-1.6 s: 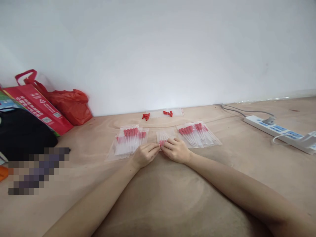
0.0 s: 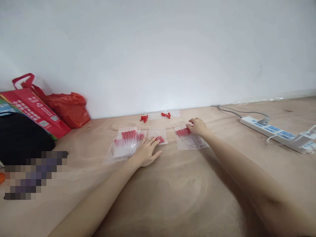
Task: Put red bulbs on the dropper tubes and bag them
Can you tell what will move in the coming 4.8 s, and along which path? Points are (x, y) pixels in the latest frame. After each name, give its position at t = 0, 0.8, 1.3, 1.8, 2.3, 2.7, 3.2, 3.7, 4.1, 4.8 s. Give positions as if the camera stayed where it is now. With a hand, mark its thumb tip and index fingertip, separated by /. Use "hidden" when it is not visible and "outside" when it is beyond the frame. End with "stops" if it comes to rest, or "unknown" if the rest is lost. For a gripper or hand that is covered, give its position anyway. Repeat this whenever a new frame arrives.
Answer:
clear bag of red-bulb droppers: (186, 138) (183, 134) (173, 136) (173, 140) (174, 142) (174, 141) (174, 137) (174, 139) (175, 139) (162, 136)
left hand: (161, 152)/(161, 142) (157, 147)/(157, 140) (168, 141)/(168, 135) (166, 150)/(169, 151) (167, 151)/(168, 153) (167, 151)/(167, 153) (169, 150)/(169, 151) (168, 151)/(169, 152) (168, 151)/(169, 152) (158, 139)/(156, 139)
right hand: (188, 125)/(189, 123) (186, 117)/(187, 117) (186, 132)/(187, 135) (187, 149)/(184, 149) (188, 149)/(187, 150) (187, 148)/(188, 151) (173, 151)/(173, 151) (181, 150)/(181, 150) (187, 149)/(192, 151) (197, 130)/(199, 130)

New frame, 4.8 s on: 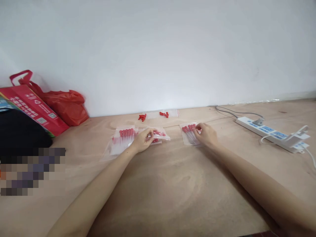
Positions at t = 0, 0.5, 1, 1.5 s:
clear bag of red-bulb droppers: (191, 134) (191, 135) (184, 130) (180, 142)
left hand: (155, 138)/(153, 138) (155, 145)/(154, 138) (169, 141)/(166, 129) (173, 149)/(175, 150)
right hand: (194, 129)/(196, 130) (191, 123)/(194, 126) (193, 124)/(195, 127) (194, 148)/(192, 149)

